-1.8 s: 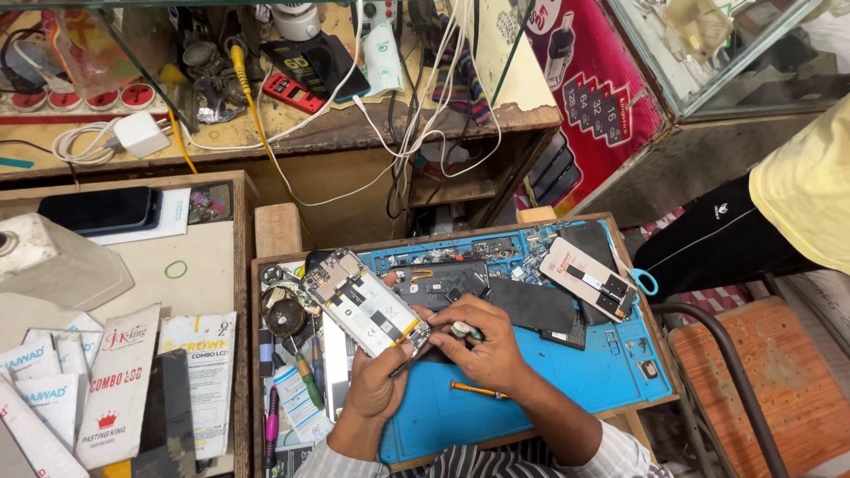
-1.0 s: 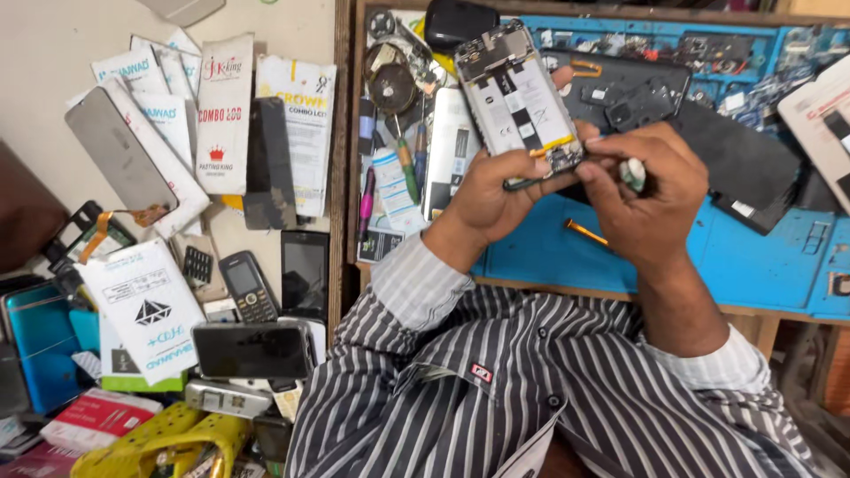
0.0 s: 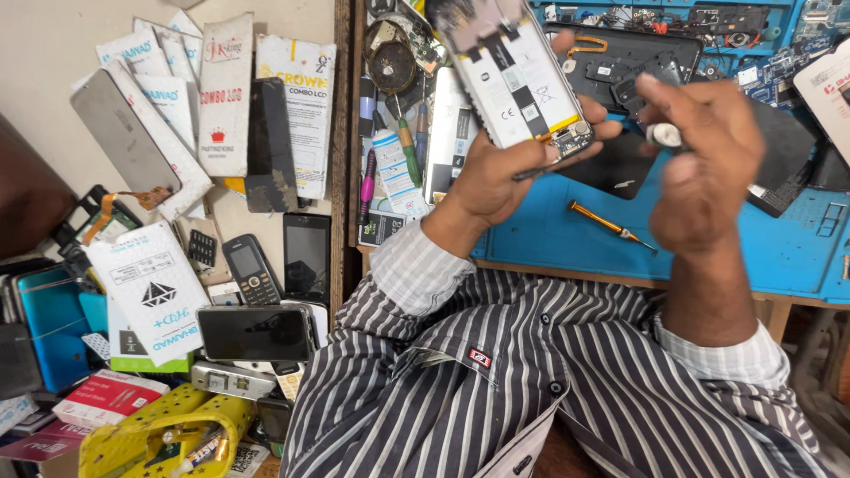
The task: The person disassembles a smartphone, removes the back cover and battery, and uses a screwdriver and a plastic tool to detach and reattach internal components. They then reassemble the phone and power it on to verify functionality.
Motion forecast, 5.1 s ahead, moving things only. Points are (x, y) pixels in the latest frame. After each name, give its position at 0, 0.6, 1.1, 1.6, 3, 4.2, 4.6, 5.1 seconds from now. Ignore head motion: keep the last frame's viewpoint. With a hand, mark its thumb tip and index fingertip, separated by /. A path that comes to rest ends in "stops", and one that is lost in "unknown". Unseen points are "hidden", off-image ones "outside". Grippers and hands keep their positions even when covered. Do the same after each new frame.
opened smartphone chassis with battery: (515, 82) (528, 96) (536, 106) (540, 107) (528, 104) (526, 100) (514, 90) (519, 88)
green and white toothbrush: (663, 135) (713, 146) (699, 146) (705, 146) (696, 151) (687, 162) (725, 143) (638, 179)
left hand: (547, 157)/(562, 50) (564, 175)/(570, 59) (573, 194)/(585, 162) (572, 188)/(601, 154) (567, 182)/(601, 140) (571, 179)/(604, 138) (568, 169)/(583, 97) (547, 163)/(559, 62)
right hand: (656, 130)/(648, 92) (603, 181)/(630, 159) (593, 168)/(617, 152) (597, 175)/(616, 160) (589, 163)/(618, 151) (586, 169)/(613, 159) (629, 150)/(658, 140) (576, 161)/(605, 134)

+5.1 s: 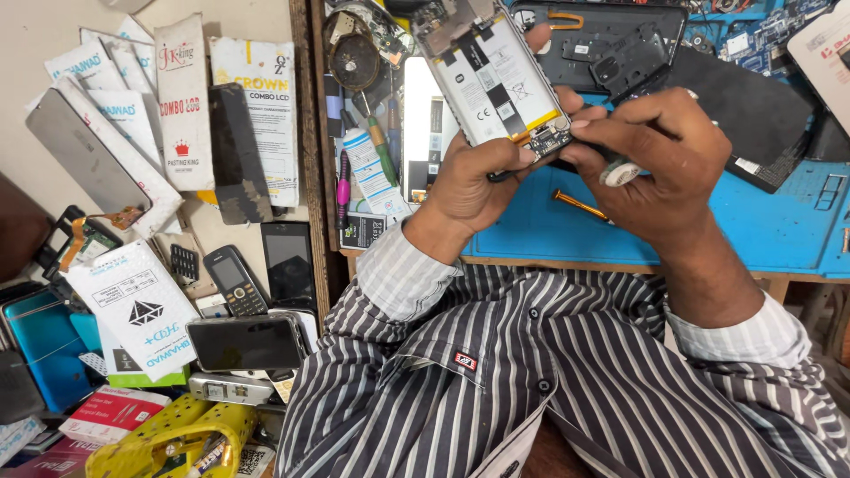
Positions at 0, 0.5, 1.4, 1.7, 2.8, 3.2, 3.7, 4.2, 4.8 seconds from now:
opened smartphone chassis with battery: (491, 80) (499, 83) (502, 83) (509, 86) (512, 85) (509, 80) (514, 75) (592, 80) (689, 40)
green and white toothbrush: (622, 171) (621, 178) (620, 174) (612, 176) (619, 175) (645, 158) (611, 151) (666, 152) hidden
display panel with plain silver back: hidden hidden hidden hidden hidden hidden hidden (553, 91) (616, 76)
left hand: (525, 159)/(533, 47) (509, 158)/(542, 55) (525, 169)/(543, 63) (524, 157)/(554, 80) (530, 159)/(557, 73) (539, 171)/(563, 97) (577, 166)/(570, 88) (572, 172)/(443, 41) (551, 148)/(443, 33)
right hand: (557, 154)/(585, 124) (550, 156)/(578, 130) (543, 180)/(570, 118) (539, 175)/(564, 120) (544, 174)/(568, 123) (551, 187)/(574, 131) (544, 203)/(555, 96) (656, 186)/(613, 110) (705, 185)/(639, 46)

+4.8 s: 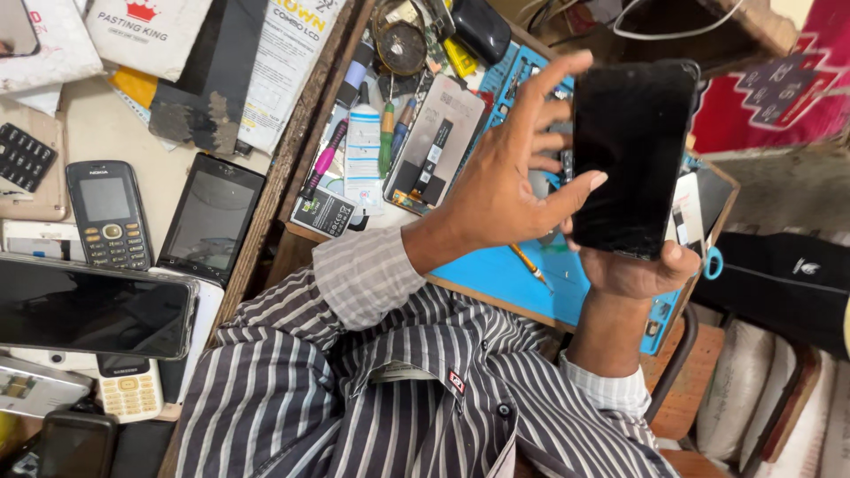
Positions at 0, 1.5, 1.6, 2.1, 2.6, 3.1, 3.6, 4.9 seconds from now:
opened smartphone chassis with battery: (688, 153) (518, 136) (524, 138) (537, 139) (528, 132) (656, 177) (731, 206) (693, 202)
green and white toothbrush: hidden (591, 245) (600, 241) (588, 210) (617, 246) (628, 248) hidden (684, 258)
display panel with plain silver back: (630, 157) hidden hidden hidden hidden (629, 172) (682, 204) (653, 199)
left hand: (600, 186)/(568, 60) (461, 75)/(553, 97) (468, 75)/(558, 101) (486, 111)/(553, 124) (481, 98)/(544, 89) (630, 205)/(616, 92) (708, 201)/(738, 117) (703, 178)/(727, 118)
right hand: (674, 248)/(643, 144) (510, 232)/(541, 206) (516, 231)/(557, 196) (530, 198)/(581, 144) (553, 231)/(588, 196) (620, 267)/(603, 196) (716, 275)/(673, 171) (683, 269)/(623, 201)

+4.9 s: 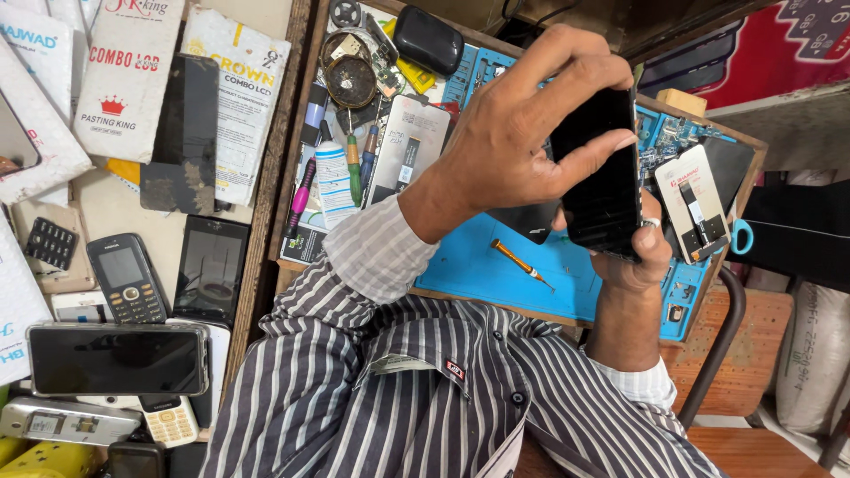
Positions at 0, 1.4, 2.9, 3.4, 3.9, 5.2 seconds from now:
opened smartphone chassis with battery: (635, 166) (609, 164) (581, 130) (681, 156) (664, 206) (740, 254)
green and white toothbrush: (651, 223) (644, 224) (632, 223) (697, 230) (639, 235) (764, 287)
display panel with plain silver back: (598, 170) (581, 168) (545, 133) (497, 128) (487, 143) (594, 193)
left hand: (626, 140)/(623, 80) (601, 170)/(595, 84) (528, 144)/(528, 51) (451, 99)/(505, 63) (440, 87)/(505, 77) (577, 148)/(568, 159)
right hand: (649, 233)/(585, 179) (632, 234)/(566, 188) (573, 219)/(633, 144) (643, 243)/(681, 157) (663, 252)/(653, 203) (714, 295)/(730, 267)

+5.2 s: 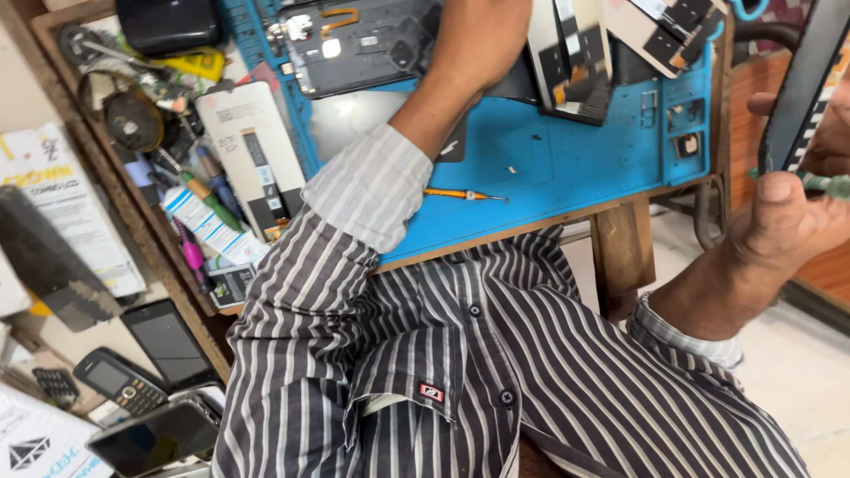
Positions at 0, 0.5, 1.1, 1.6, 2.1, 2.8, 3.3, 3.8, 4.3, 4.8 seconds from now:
opened smartphone chassis with battery: (806, 80) (689, 111) (440, 154) (434, 156) (401, 218) (296, 152) (325, 146) (345, 107) (241, 104) (257, 107)
green and white toothbrush: (813, 183) (738, 201) (481, 221) (477, 232) (475, 304) (517, 185) (518, 206) stops
display panel with plain silver back: (568, 40) (534, 68) hidden hidden (544, 106) stops
display panel with red-printed back: (664, 20) (664, 20) (664, 20) (664, 20) (664, 20) (664, 20) (659, 53) (614, 81) (344, 156) (347, 149)
left hand: outside/(516, 2) (508, 11)/(486, 24) (198, 232)/(163, 228) (222, 254)/(203, 238) (385, 322)/(330, 172) (291, 155)/(250, 93) (280, 178)/(319, 82) (355, 160)/(359, 34) (276, 170)/(355, 69) (267, 134)/(362, 78)
right hand: (752, 174)/(795, 99) (669, 204)/(709, 120) (483, 202)/(480, 150) (479, 210)/(479, 154) (459, 276)/(465, 202) (517, 176)/(534, 136) (661, 130)/(723, 53) (588, 174)/(652, 71) (410, 240)/(423, 141) (411, 176)/(420, 172)

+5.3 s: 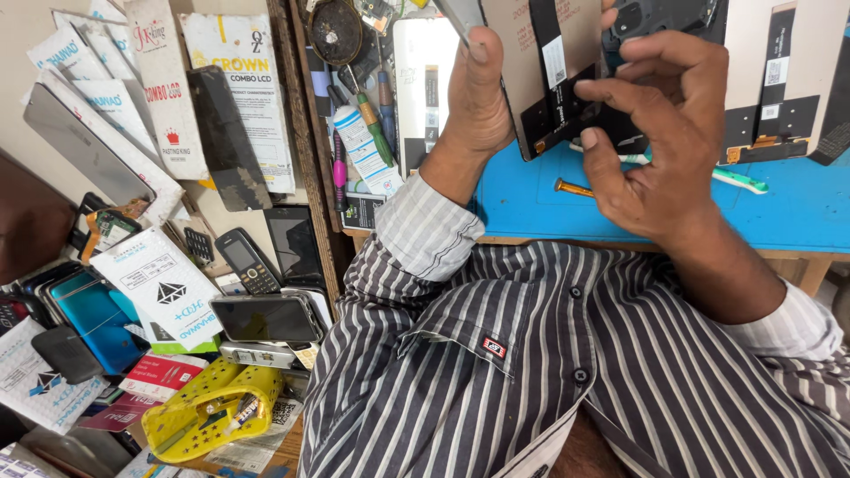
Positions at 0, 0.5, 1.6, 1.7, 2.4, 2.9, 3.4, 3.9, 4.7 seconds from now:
opened smartphone chassis with battery: (458, 16) (450, 26) (513, 52) (518, 52) (523, 56) (518, 63) (515, 64) (508, 63) (505, 59)
display panel with red-printed back: (551, 64) (543, 64) (575, 72) (577, 71) (582, 71) (581, 78) (585, 79) (574, 78) (570, 81)
left hand: (478, 58)/(566, 2) (480, 71)/outside (544, 101)/(570, 37) (556, 106)/(573, 36) (564, 111)/(567, 34) (563, 133)/(574, 41) (559, 148)/(553, 42) (550, 133)/(556, 35) (548, 120)/(554, 37)
right hand: (587, 123)/(591, 90) (587, 139)/(575, 128) (565, 147)/(561, 134) (569, 149)/(562, 137) (573, 131)/(564, 120) (577, 143)/(580, 126) (584, 137)/(590, 127) (583, 132)/(582, 128) (580, 132)/(599, 129)

